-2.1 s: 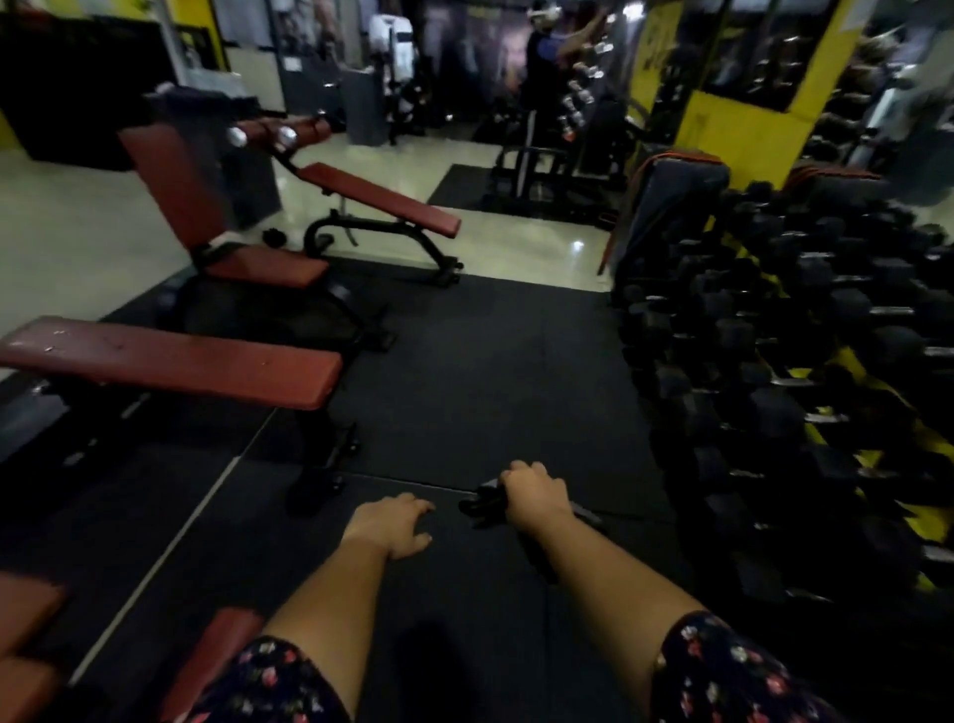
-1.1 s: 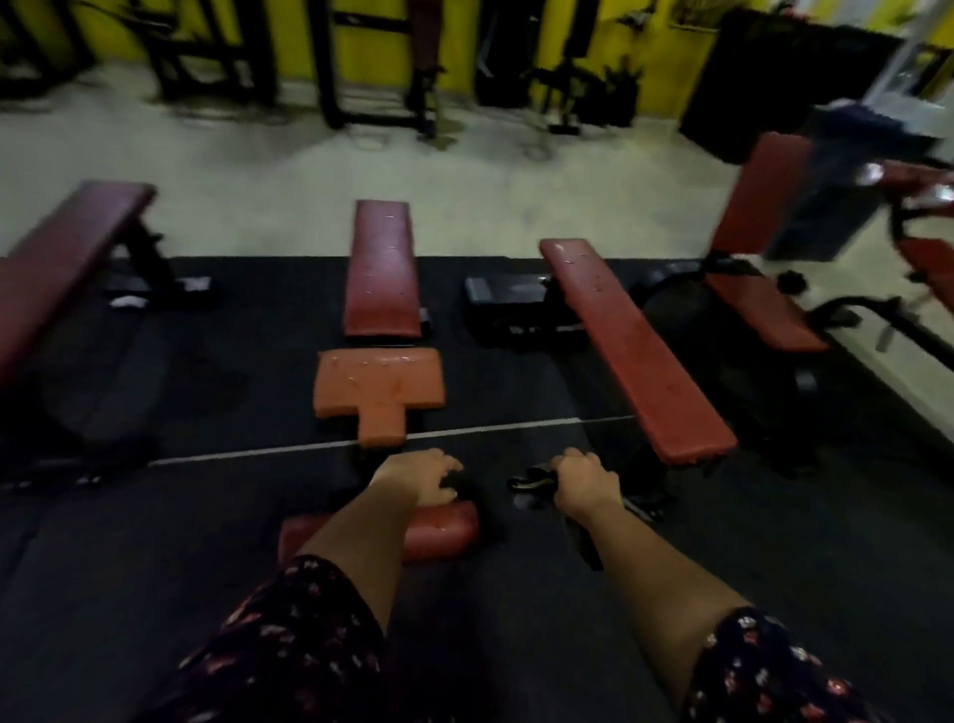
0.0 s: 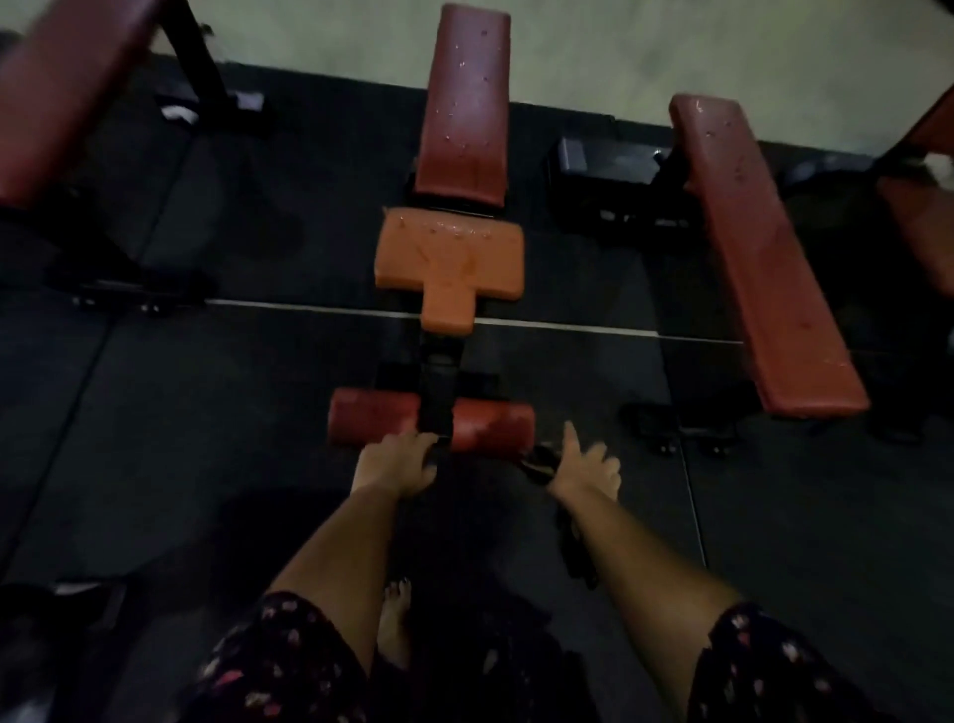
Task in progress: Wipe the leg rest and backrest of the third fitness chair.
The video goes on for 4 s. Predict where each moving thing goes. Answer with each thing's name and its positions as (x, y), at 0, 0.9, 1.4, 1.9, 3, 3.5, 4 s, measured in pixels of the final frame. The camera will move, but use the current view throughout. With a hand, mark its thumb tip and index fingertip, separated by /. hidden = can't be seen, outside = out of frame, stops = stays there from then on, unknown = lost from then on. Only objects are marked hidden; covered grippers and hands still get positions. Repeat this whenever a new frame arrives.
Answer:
grey and yellow-green cleaning cloth: (552, 474) (492, 390) (488, 406) (483, 406) (470, 404) (519, 418) (513, 423)
left hand: (434, 464)/(434, 433) (446, 434)/(445, 407) (452, 409)/(450, 390) (450, 439)/(445, 390) (448, 431)/(453, 399) (454, 444)/(453, 396) (454, 445)/(454, 395)
right hand: (538, 478)/(570, 426) (489, 408)/(480, 382) (474, 409)/(474, 390) (474, 416)/(472, 394) (471, 407)/(452, 392) (519, 429)/(508, 407) (529, 453)/(504, 428)

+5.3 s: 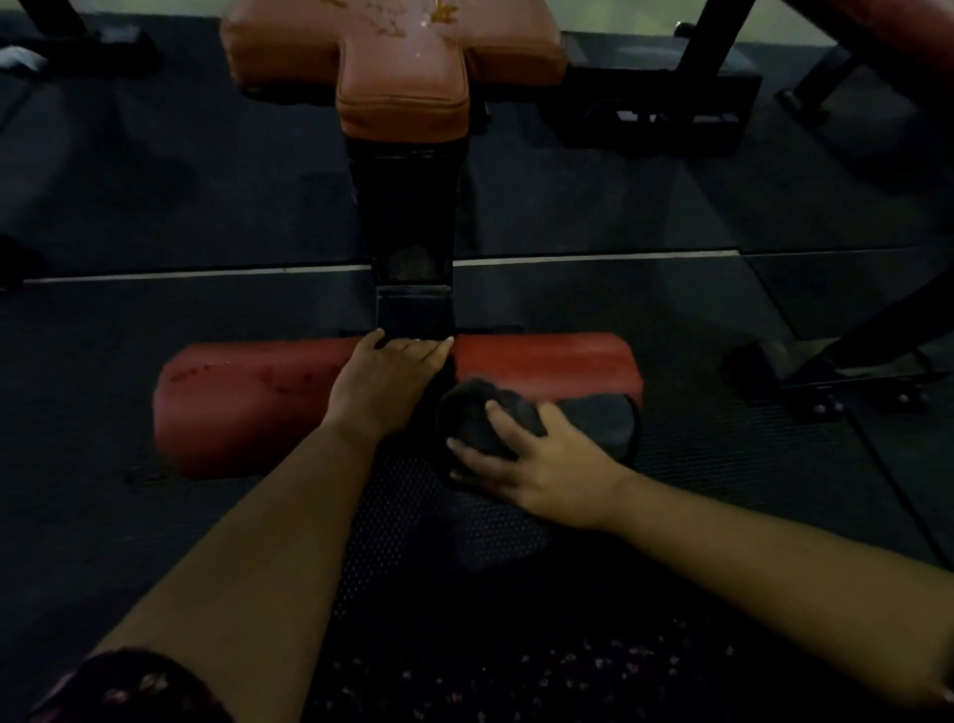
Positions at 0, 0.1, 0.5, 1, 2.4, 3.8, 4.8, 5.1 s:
grey and yellow-green cleaning cloth: (522, 420) (550, 424) (564, 432) (600, 444) (655, 387) (449, 326) (320, 321) (324, 355)
left hand: (427, 383)/(453, 326) (436, 410)/(448, 327) (443, 415)/(451, 329) (456, 353)/(462, 304) (553, 384)/(551, 346) (286, 363)/(281, 307) (220, 404)/(189, 368) (222, 405)/(189, 367)
right hand: (502, 464)/(466, 455) (546, 475)/(512, 463) (547, 492)/(513, 479) (616, 491)/(592, 483) (638, 359)/(626, 313) (470, 339)/(429, 315) (302, 339)/(303, 291) (349, 398)/(296, 346)

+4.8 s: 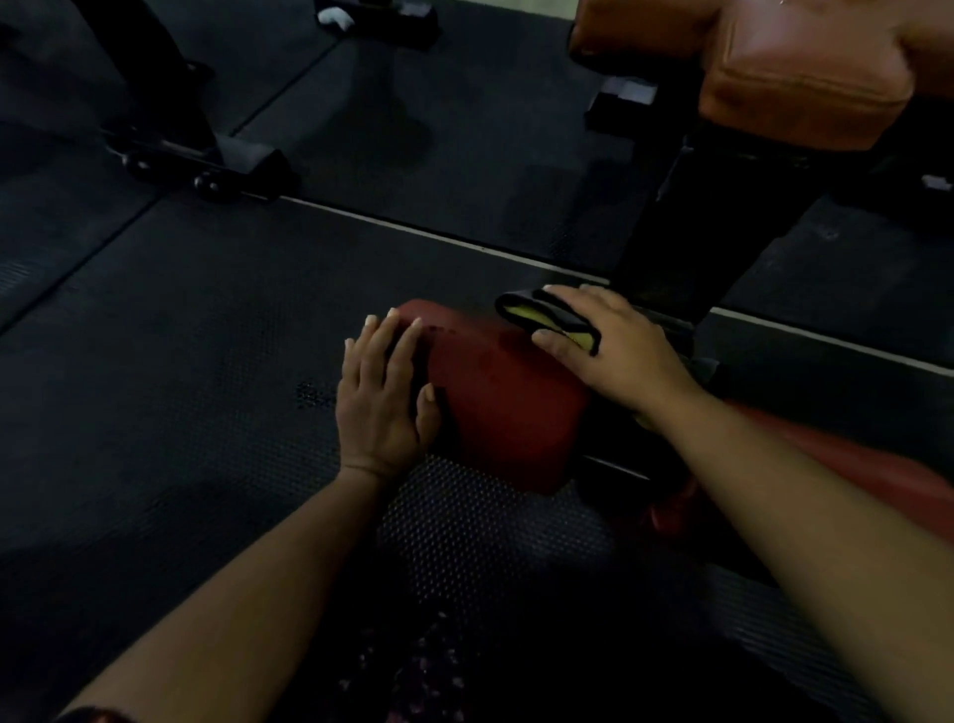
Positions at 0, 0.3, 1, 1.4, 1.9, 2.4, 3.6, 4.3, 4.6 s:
grey and yellow-green cleaning cloth: (555, 319) (556, 360) (563, 342) (575, 451) (470, 309) (380, 339) (536, 505) (536, 489) (536, 484)
left hand: (432, 371)/(413, 322) (431, 371)/(413, 321) (429, 381)/(412, 328) (392, 381)/(363, 336) (404, 430)/(354, 359) (416, 439)/(340, 365) (470, 347)/(494, 307) (466, 327)/(489, 314) (465, 329)/(490, 315)
right hand: (535, 333)/(544, 280) (563, 416)/(531, 339) (537, 335)/(502, 288) (507, 504)/(485, 480) (477, 324)/(438, 291) (388, 339)/(350, 328) (520, 544)/(485, 511) unknown

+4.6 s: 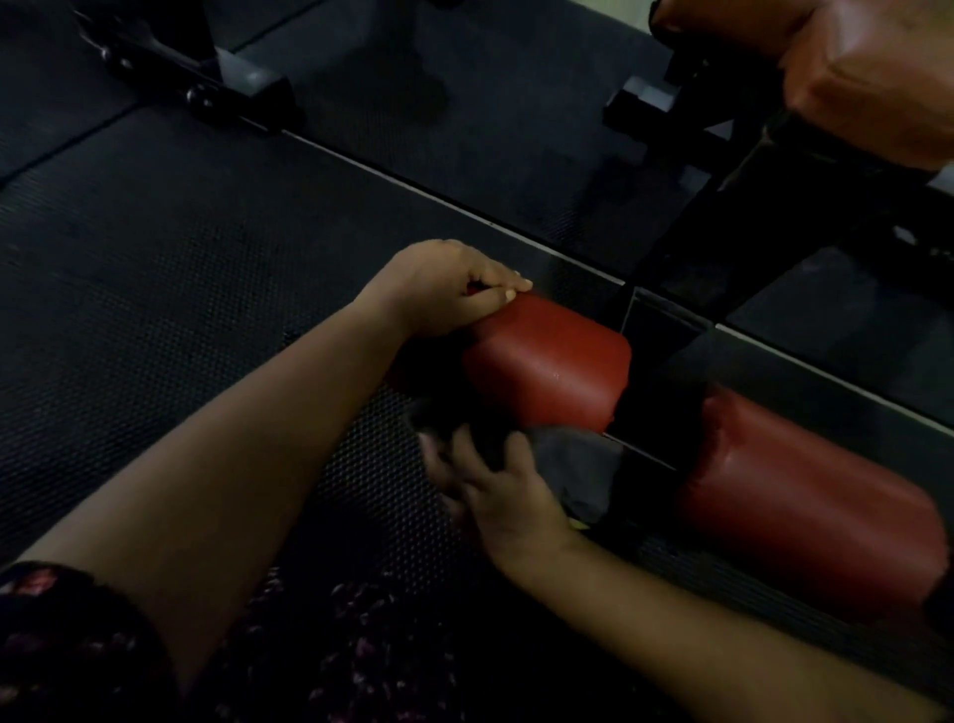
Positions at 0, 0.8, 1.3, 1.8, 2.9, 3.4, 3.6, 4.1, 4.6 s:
grey and yellow-green cleaning cloth: (544, 459) (626, 371) (624, 365) (701, 667) hidden hidden hidden hidden hidden
left hand: (507, 291)/(529, 282) (560, 354)/(565, 307) (551, 361)/(554, 316) (489, 520)/(513, 426) unknown
right hand: (459, 499)/(440, 459) (589, 411)/(642, 319) (611, 407)/(633, 326) (701, 718)/(691, 563) unknown

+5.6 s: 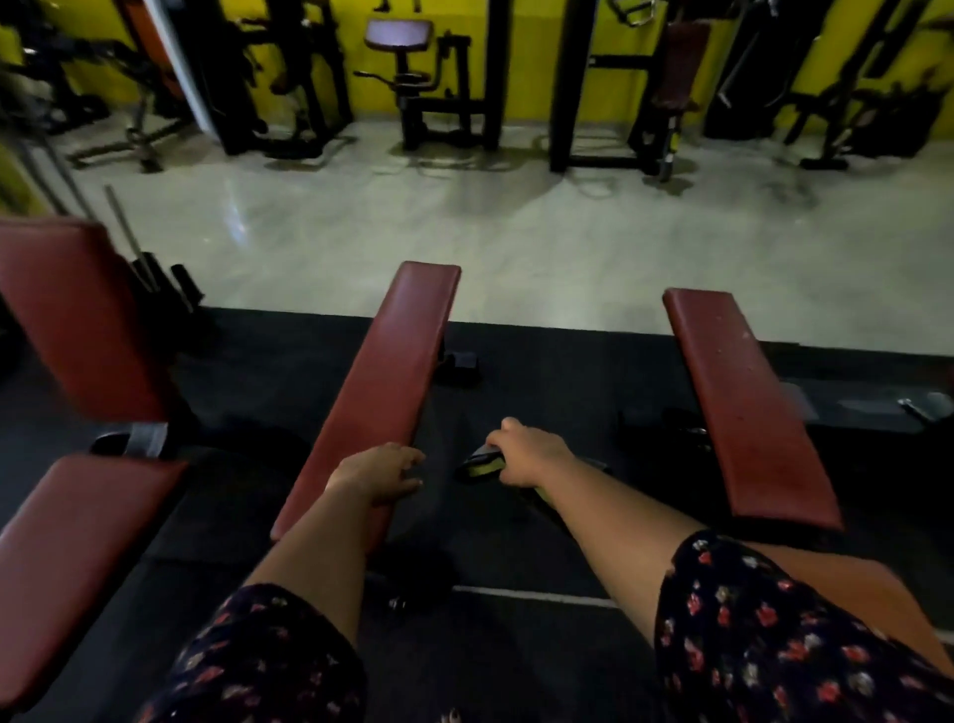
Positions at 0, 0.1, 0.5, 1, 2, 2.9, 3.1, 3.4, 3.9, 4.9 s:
grey and yellow-green cleaning cloth: (486, 464) (499, 458) (596, 413) (682, 351) (694, 283) (827, 323) (855, 339) (901, 377) (917, 446) (927, 635)
left hand: (419, 485)/(423, 461) (442, 463)/(448, 439) (541, 393)/(547, 379) (641, 342)/(648, 332) (662, 277)/(672, 274) (789, 299)/(803, 300) (817, 314)/(834, 318) (866, 341)/(888, 349) (915, 409)/(946, 432) (911, 547)/(946, 575)
right hand: (505, 473)/(489, 447) (523, 464)/(509, 442) (616, 412)/(608, 397) (701, 358)/(694, 344) (705, 287)/(706, 278) (837, 330)/(846, 324) (862, 348)/(875, 344) (905, 384)/(923, 385) (911, 446)/(936, 462) (911, 640)/(953, 651)

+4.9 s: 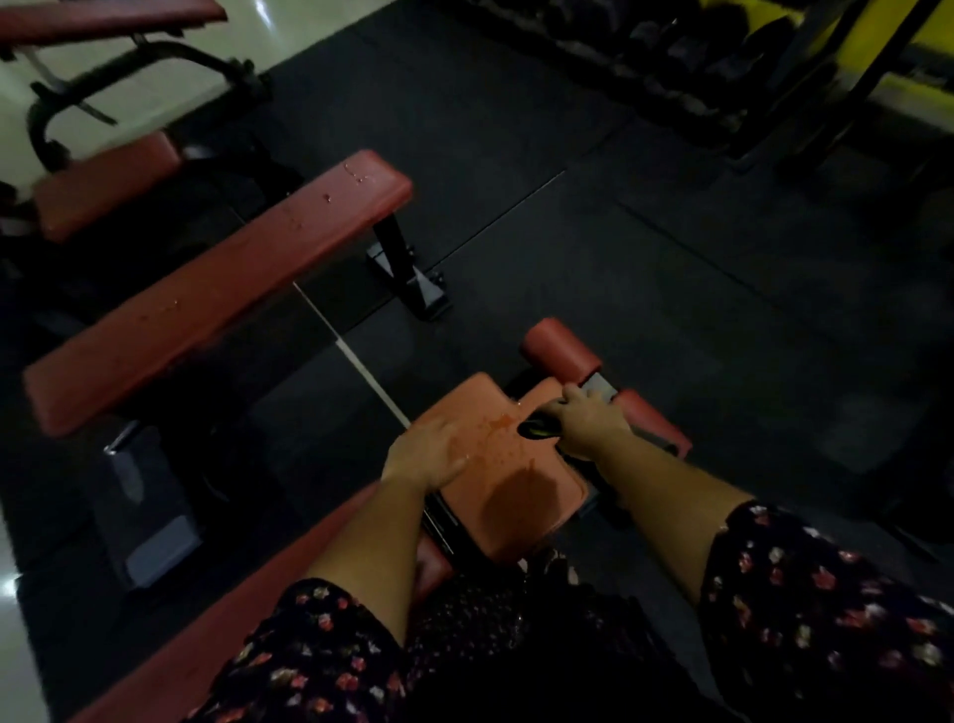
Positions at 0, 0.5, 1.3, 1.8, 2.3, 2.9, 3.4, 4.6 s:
grey and yellow-green cleaning cloth: (544, 425) (559, 468) (555, 401) (568, 432) (549, 392) (539, 384) (572, 421) (570, 385)
left hand: (465, 455)/(462, 422) (474, 494)/(465, 453) (497, 405)/(504, 388) (494, 402)/(496, 391) (494, 401)/(494, 389) (487, 401)/(486, 390) (493, 412)/(491, 397) (486, 417)/(483, 397)
right hand: (567, 436)/(538, 406) (560, 490)/(547, 448) (551, 429)/(539, 387) (574, 462)/(548, 428) (524, 407)/(514, 384) (521, 395)/(509, 373) (571, 441)/(553, 411) (567, 409)/(549, 377)

